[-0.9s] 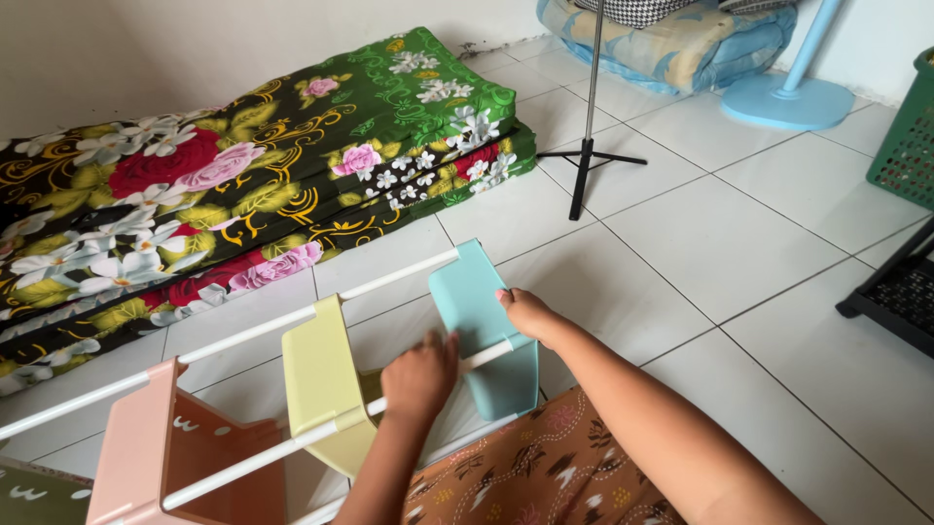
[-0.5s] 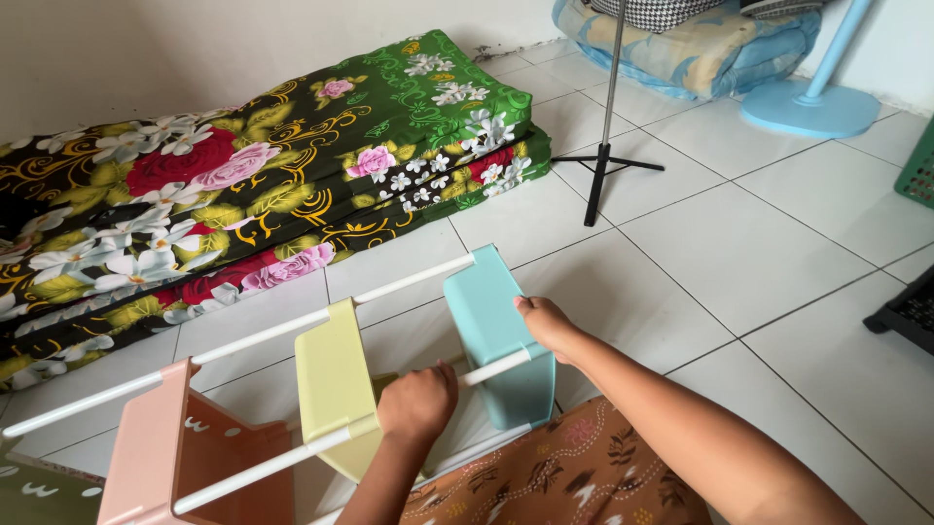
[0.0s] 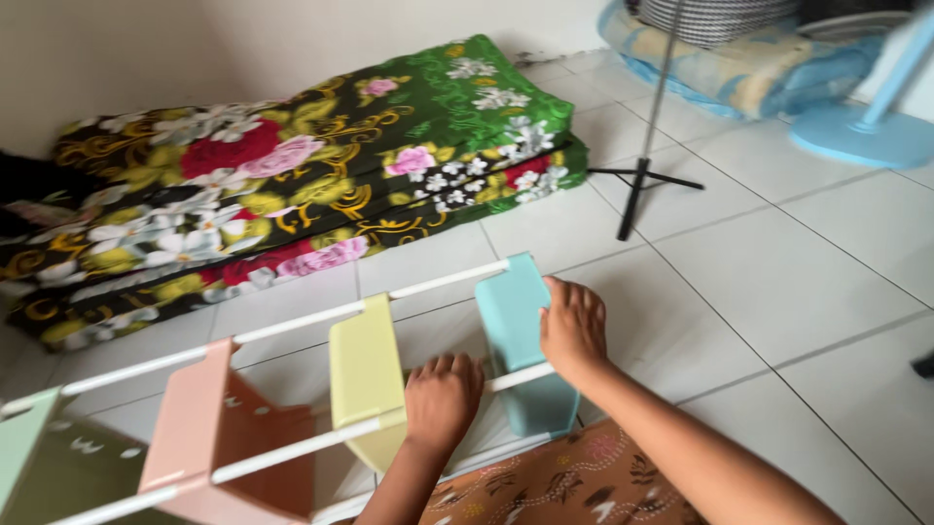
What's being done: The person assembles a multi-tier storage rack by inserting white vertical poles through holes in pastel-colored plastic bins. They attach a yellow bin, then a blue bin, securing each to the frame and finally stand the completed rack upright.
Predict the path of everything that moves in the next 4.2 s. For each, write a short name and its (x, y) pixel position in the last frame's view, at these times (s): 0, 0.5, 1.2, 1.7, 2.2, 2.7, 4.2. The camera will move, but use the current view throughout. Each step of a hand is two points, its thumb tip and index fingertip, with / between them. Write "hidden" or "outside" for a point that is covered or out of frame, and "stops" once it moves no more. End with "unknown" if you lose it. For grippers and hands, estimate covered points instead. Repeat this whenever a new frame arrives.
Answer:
pastel four-tier storage rack: (321, 408) (313, 431) (304, 436) (273, 359) (177, 303) (125, 320) (115, 351)
left hand: (475, 363)/(462, 376) (347, 400)/(333, 398) (344, 466)/(296, 478) (269, 372)/(222, 403) (4, 322)/(27, 363) outside/(13, 457) (86, 411)/outside
right hand: (539, 313)/(550, 287) (376, 427)/(406, 373) (379, 450)/(343, 442) (329, 354)/(257, 332) (302, 349)/(303, 284) (256, 264)/(274, 264) (263, 317)/(267, 271)

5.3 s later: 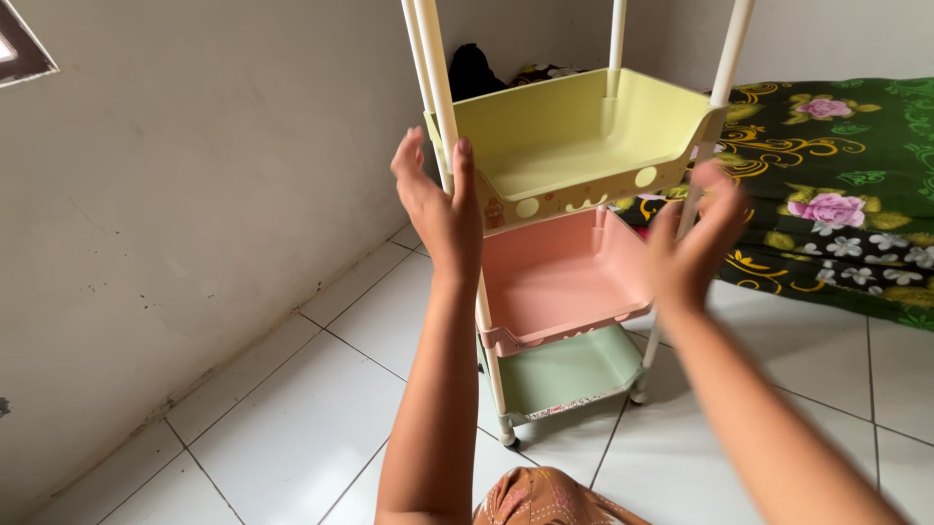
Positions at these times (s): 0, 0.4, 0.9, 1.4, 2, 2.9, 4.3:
pastel four-tier storage rack: (569, 219) (560, 210) (558, 210) (553, 213) (559, 197) (583, 147) (576, 182)
left hand: (460, 150)/(415, 129) (426, 45)/(426, 62) (408, 33)/(418, 81) (426, 221)/(436, 229) (445, 198)/(458, 215) (481, 159)/(475, 154) outside/(911, 500)
right hand: (671, 204)/(702, 173) (704, 14)/(710, 23) outside/(726, 42) (648, 210)/(650, 213) (660, 215)/(662, 223) (673, 168)/(683, 166) outside

